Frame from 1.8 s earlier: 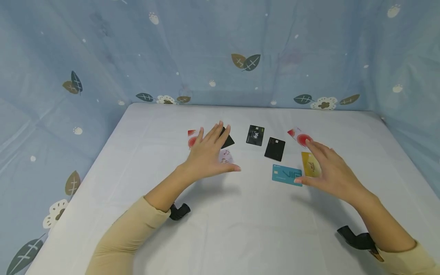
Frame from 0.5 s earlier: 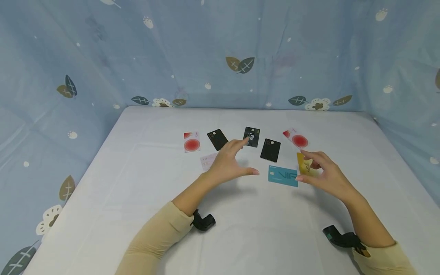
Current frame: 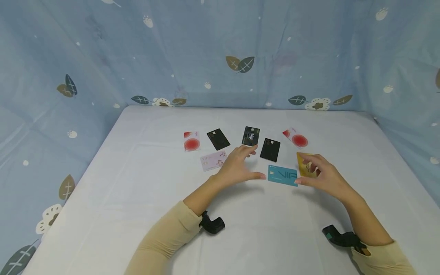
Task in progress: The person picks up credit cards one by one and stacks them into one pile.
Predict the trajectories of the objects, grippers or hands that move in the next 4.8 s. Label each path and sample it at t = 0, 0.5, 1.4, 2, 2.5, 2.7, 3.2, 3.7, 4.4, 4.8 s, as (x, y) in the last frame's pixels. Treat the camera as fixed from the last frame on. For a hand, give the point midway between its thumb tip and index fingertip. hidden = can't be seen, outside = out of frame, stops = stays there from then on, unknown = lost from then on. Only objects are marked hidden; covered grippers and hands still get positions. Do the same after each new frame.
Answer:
teal VIP card: (283, 176) (283, 176) (282, 175) (280, 177) (277, 178) (276, 178) (274, 178) (270, 178) (259, 178) (256, 177)
left hand: (261, 162) (267, 170) (272, 174) (269, 175) (267, 178) (267, 178) (265, 178) (260, 179) (249, 180) (245, 179)
right hand: (297, 169) (295, 175) (295, 180) (292, 181) (290, 180) (290, 180) (288, 181) (282, 179) (270, 180) (267, 180)

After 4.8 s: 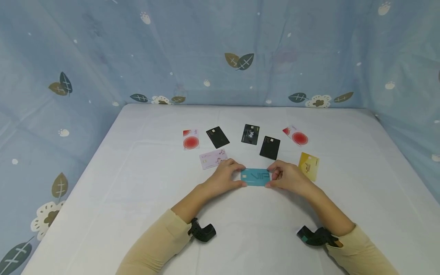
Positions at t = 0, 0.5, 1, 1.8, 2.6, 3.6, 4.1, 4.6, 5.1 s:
teal VIP card: (255, 177) (246, 178) (245, 177) stops
left hand: (245, 178) (238, 178) (237, 178) (242, 169) (266, 162) (298, 166) stops
right hand: (267, 179) (260, 179) (258, 179) (284, 172) (306, 167) (319, 169) (316, 170) (312, 170) (310, 172)

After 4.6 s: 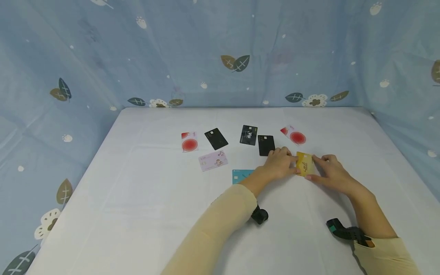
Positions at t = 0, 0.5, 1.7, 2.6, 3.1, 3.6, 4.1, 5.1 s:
yellow card: (305, 164) (302, 167) (303, 167) (302, 166) (300, 165) (298, 165) (291, 165) (274, 166)
left hand: (300, 166) (298, 165) (295, 165) (297, 164) (295, 164) (292, 165) (283, 166) (266, 167)
right hand: (311, 169) (308, 171) (307, 172) (309, 174) (308, 173) (306, 172) (300, 172) (282, 172)

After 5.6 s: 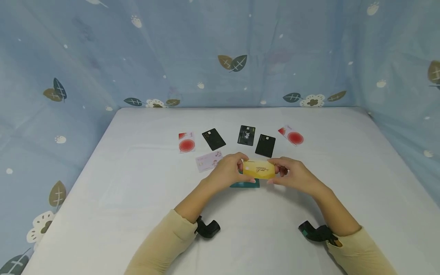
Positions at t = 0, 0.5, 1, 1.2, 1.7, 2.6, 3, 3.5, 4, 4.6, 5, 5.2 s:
yellow card: (258, 170) (249, 171) (246, 176) (245, 176) (246, 178) stops
left hand: (251, 171) (241, 174) (237, 178) (237, 179) (236, 181) (234, 182) (234, 182) (233, 182) (228, 175) (213, 168) (204, 165) (200, 165)
right hand: (267, 174) (257, 175) (255, 178) stops

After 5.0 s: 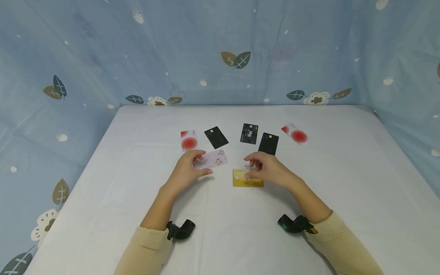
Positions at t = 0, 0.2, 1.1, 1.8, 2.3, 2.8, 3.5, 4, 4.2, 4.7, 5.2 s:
pale pink floral card: (213, 159) (213, 159) (213, 160) (213, 162) (213, 162) (214, 162) (214, 159) (213, 159) (214, 160) (218, 161) (225, 165)
left hand: (206, 163) (203, 163) (202, 164) (202, 167) (203, 168) (204, 164) (204, 162) (204, 162) (205, 163) (209, 164) (216, 167)
right hand: (243, 170) (238, 168) (220, 160) (221, 160) (219, 162) (220, 162) (219, 160) (219, 159) (222, 160) (227, 163) (234, 167)

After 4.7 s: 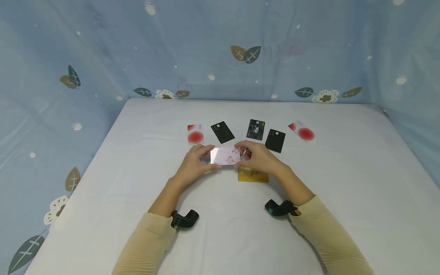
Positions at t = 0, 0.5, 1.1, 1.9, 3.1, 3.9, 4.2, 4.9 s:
pale pink floral card: (225, 155) (232, 159) (243, 164) (252, 171) stops
left hand: (216, 158) (222, 161) (233, 166) (242, 173) stops
right hand: (232, 157) (240, 161) (252, 167) (262, 175) stops

